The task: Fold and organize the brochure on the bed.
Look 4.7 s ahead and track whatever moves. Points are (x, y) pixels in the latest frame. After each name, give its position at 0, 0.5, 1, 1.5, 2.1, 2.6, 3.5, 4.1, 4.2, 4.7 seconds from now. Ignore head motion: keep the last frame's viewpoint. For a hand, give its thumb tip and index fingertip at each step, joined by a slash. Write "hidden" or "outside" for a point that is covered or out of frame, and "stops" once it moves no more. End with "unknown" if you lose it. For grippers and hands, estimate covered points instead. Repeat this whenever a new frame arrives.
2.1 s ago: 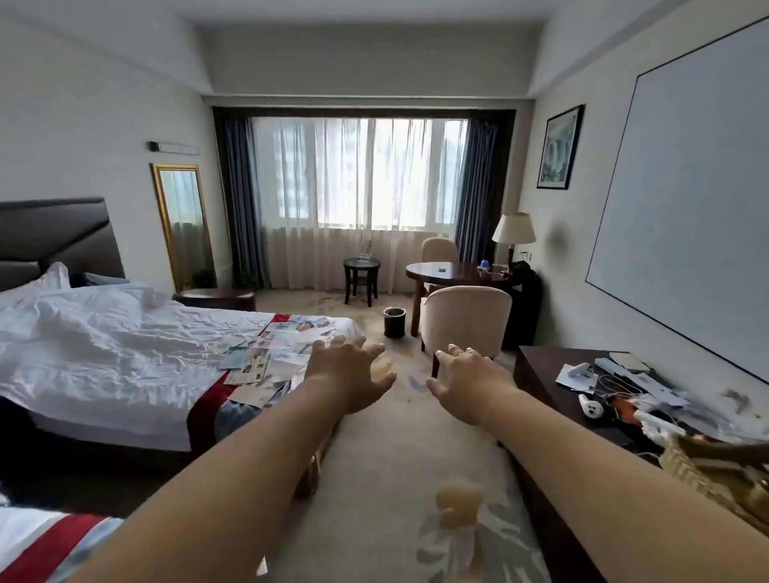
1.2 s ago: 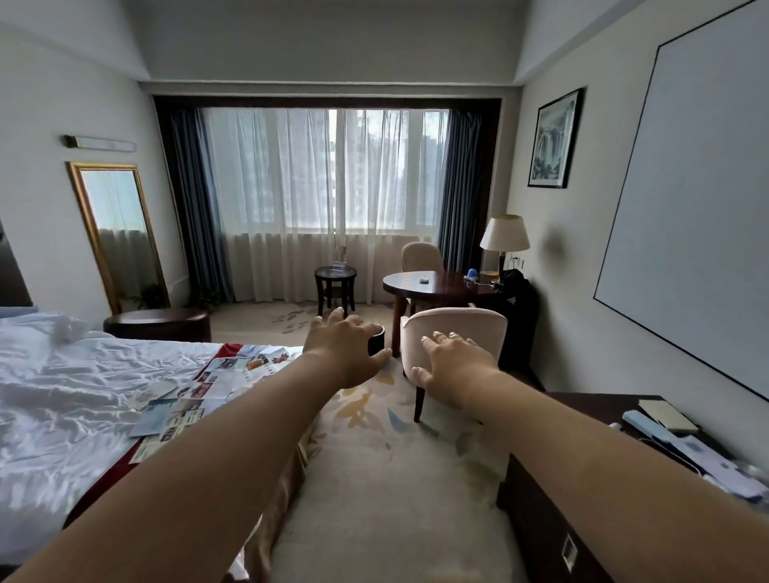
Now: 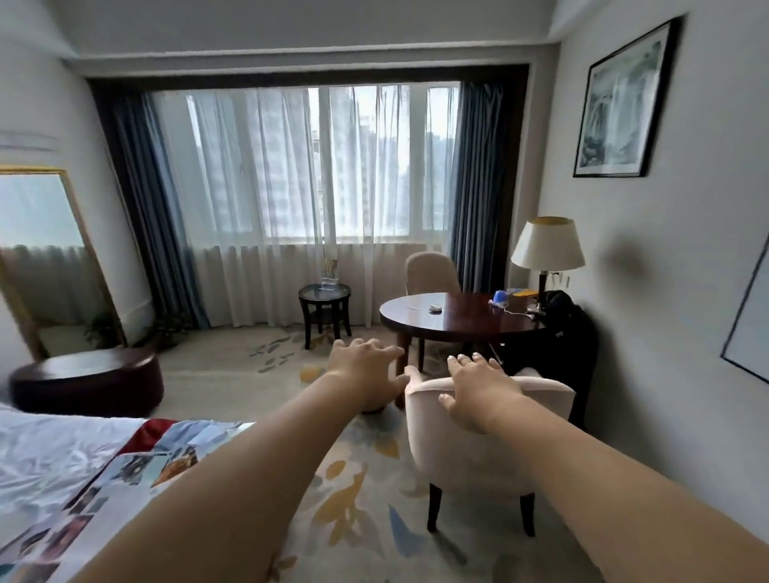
pink accordion brochure with red gate cover: hidden hidden (117, 578) (117, 578) (117, 578) (117, 578) outside (112, 569) (111, 569) (106, 580)
left hand: (411, 373)/(401, 348) (286, 341)/(276, 326) (115, 368)/(93, 366) (19, 429)/outside outside outside outside outside outside outside
right hand: (441, 385)/(449, 350) (329, 338)/(327, 333) (158, 353)/(154, 342) (36, 402)/(26, 396) (34, 471)/(24, 473) (94, 560)/(74, 566) outside outside outside outside

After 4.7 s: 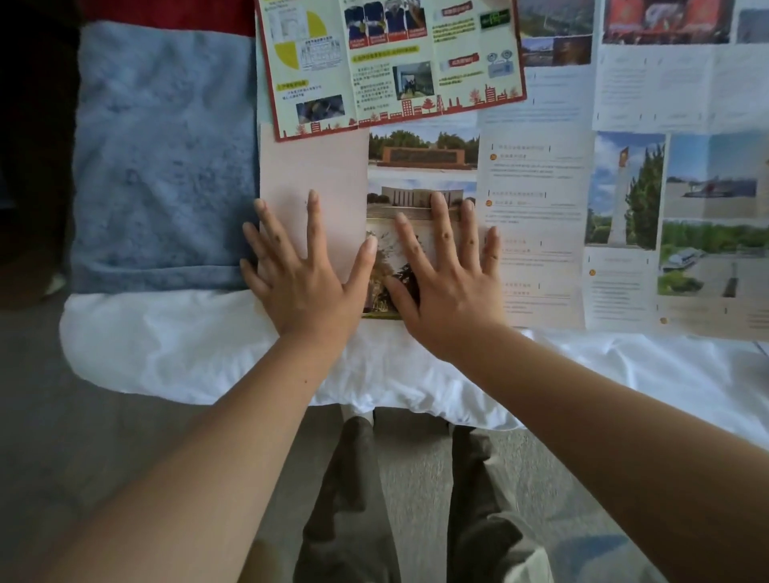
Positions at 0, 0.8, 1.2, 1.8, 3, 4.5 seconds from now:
pink accordion brochure with red gate cover: (535, 228) (516, 225) (517, 214) (532, 249) (551, 256) outside
left hand: (370, 242)/(307, 193) (366, 245)/(299, 203) (382, 215)/(310, 159) (388, 236)/(319, 181) (335, 243)/(286, 145) (689, 278)/(645, 204)
right hand: (389, 272)/(408, 211) (386, 254)/(407, 199) (394, 227)/(413, 172) (416, 274)/(428, 215) (431, 282)/(443, 224) (728, 292)/(767, 232)

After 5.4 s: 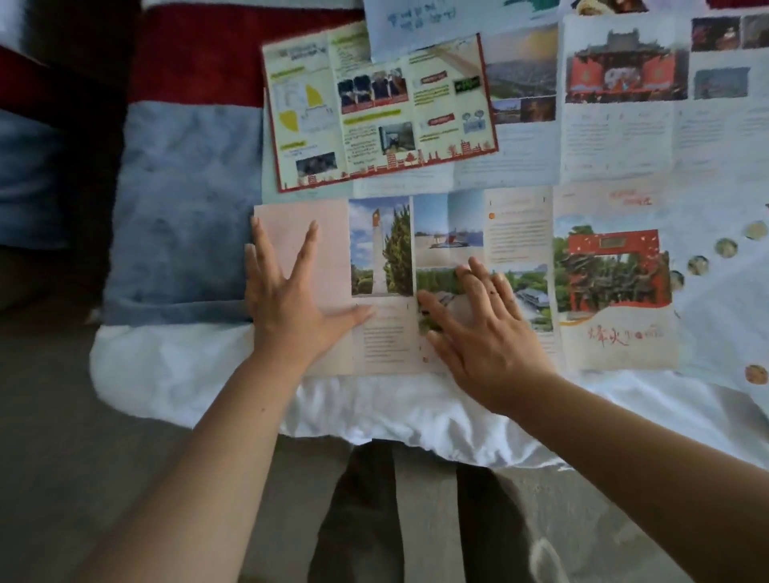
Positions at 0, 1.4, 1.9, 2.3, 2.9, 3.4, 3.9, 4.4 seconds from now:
pink accordion brochure with red gate cover: (463, 279) (529, 267) (549, 278) (545, 285) (502, 285) (483, 294) (464, 285) (473, 208)
left hand: (376, 309)/(308, 222) (529, 271)/(476, 188) (555, 301)/(501, 225) (540, 304)/(494, 231) (511, 301)/(458, 232) (494, 311)/(445, 248) (456, 371)/(434, 292) (405, 311)/(393, 225)
right hand: (434, 328)/(427, 288) (558, 314)/(588, 258) (587, 329)/(628, 269) (576, 326)/(628, 269) (550, 315)/(601, 252) (565, 304)/(579, 250) (542, 296)/(519, 277) (514, 225)/(523, 149)

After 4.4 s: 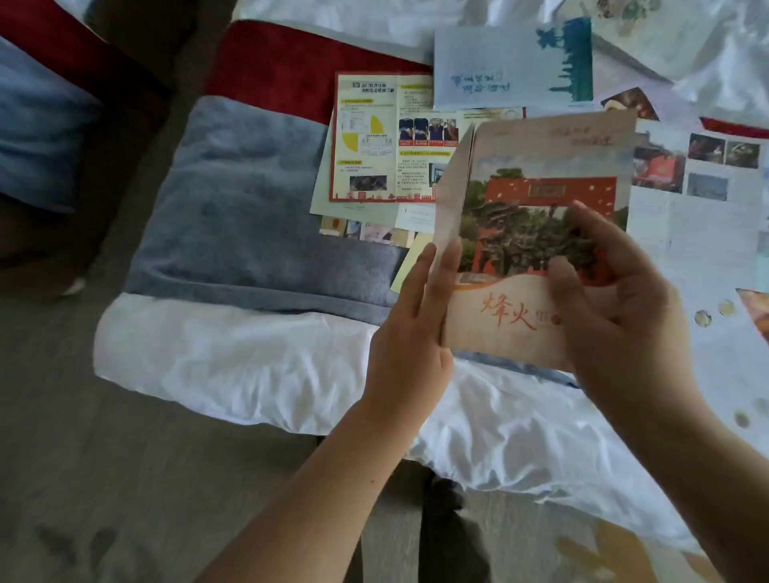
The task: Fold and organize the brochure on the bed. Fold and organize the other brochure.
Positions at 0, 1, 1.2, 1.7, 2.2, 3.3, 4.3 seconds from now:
pink accordion brochure with red gate cover: (535, 238) (364, 267) (341, 259) (241, 220) (236, 226) stops
red trifold brochure with yellow inside: (396, 136) (396, 136) (396, 136) (396, 136) (396, 136) (396, 136) (408, 235)
light blue accordion brochure with horse statue cover: (685, 210) (685, 210) (685, 210) (685, 210) (685, 210) (685, 210) (634, 259)
left hand: (436, 322)/(450, 243) (379, 351)/(368, 286) (359, 347)/(345, 276) (211, 285)/(234, 238) (251, 276)/(225, 187) (384, 181)/(376, 122) (511, 290)/(511, 230)
right hand: (560, 258)/(577, 200) (374, 325)/(372, 290) (349, 312)/(348, 277) (241, 273)/(240, 235) (246, 285)/(251, 184) (396, 196)/(437, 139) (527, 287)/(565, 250)

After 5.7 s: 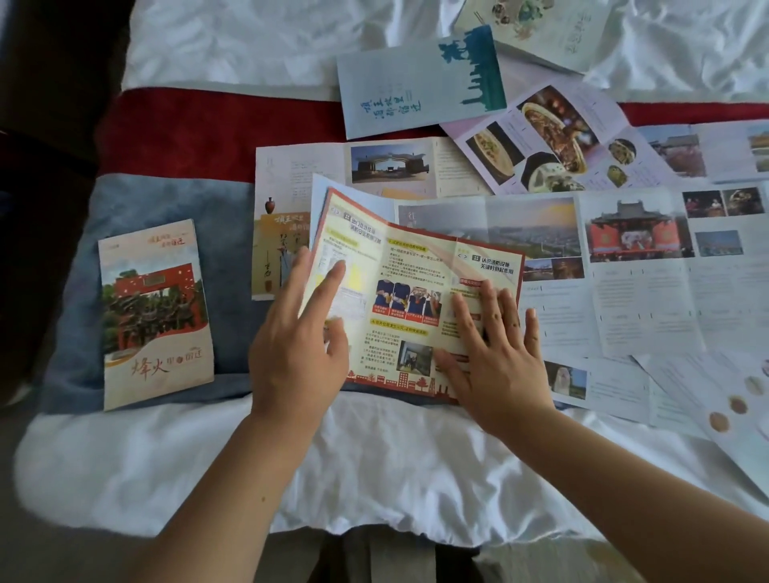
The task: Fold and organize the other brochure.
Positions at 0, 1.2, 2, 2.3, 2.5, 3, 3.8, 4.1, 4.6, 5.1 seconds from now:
red trifold brochure with yellow inside: (411, 301) (459, 315) (444, 304) (424, 294) (421, 278) (429, 290) (424, 289) (379, 291) (187, 273) (149, 302)
left hand: (335, 322)/(334, 263) (405, 321)/(417, 271) (424, 325)/(409, 270) (412, 315)/(398, 264) (398, 302)/(373, 247) (401, 303)/(396, 251) (439, 347)/(401, 288) (405, 330)/(365, 268) (239, 332)/(190, 260) (185, 359)/(155, 315)
right hand: (440, 347)/(464, 290) (477, 339)/(547, 289) (454, 353)/(501, 273) (428, 346)/(456, 276) (394, 327)/(417, 261) (434, 342)/(424, 300) (447, 340)/(451, 296) (416, 339)/(401, 297) (236, 326)/(190, 292) (172, 329)/(174, 295)

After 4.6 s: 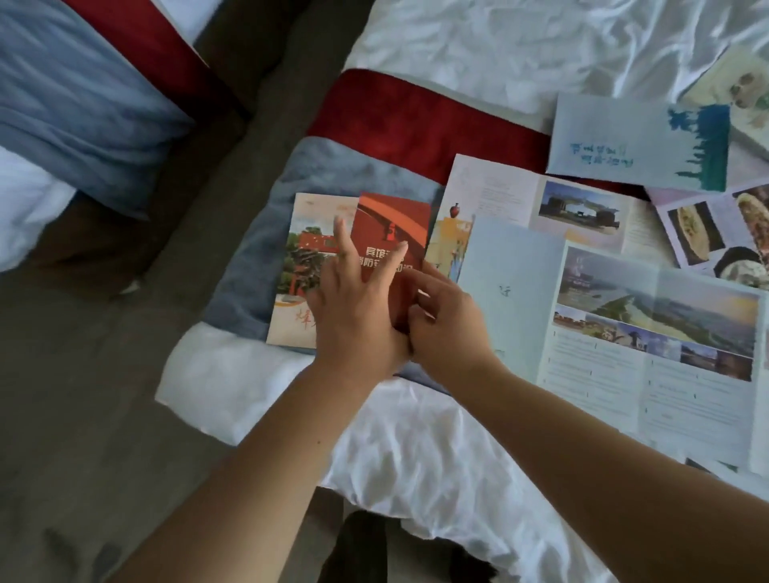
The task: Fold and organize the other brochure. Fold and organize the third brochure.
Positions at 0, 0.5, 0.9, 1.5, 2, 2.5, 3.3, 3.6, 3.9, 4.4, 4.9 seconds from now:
red trifold brochure with yellow inside: (392, 252) (329, 262) (330, 262) (334, 264) (333, 280) stops
light blue accordion brochure with horse statue cover: (625, 337) (625, 337) (625, 337) (625, 337) (625, 337) (625, 337) (708, 368) (740, 376) (747, 397) (720, 400) (559, 339)
left hand: (411, 320)/(399, 242) (348, 324)/(329, 274) (333, 314)/(326, 275) (327, 297)/(320, 260) (329, 298)/(323, 257) (530, 354)/(506, 293) (639, 388)/(599, 305) (735, 419)/(755, 326) outside outside/(747, 355) (547, 379)/(501, 293)
right hand: (422, 316)/(390, 270) (345, 294)/(349, 263) (349, 306)/(360, 263) (332, 284)/(338, 242) (360, 289)/(362, 230) (615, 367)/(638, 320) (695, 428)/(706, 375) outside outside outside (626, 417)/(642, 363)

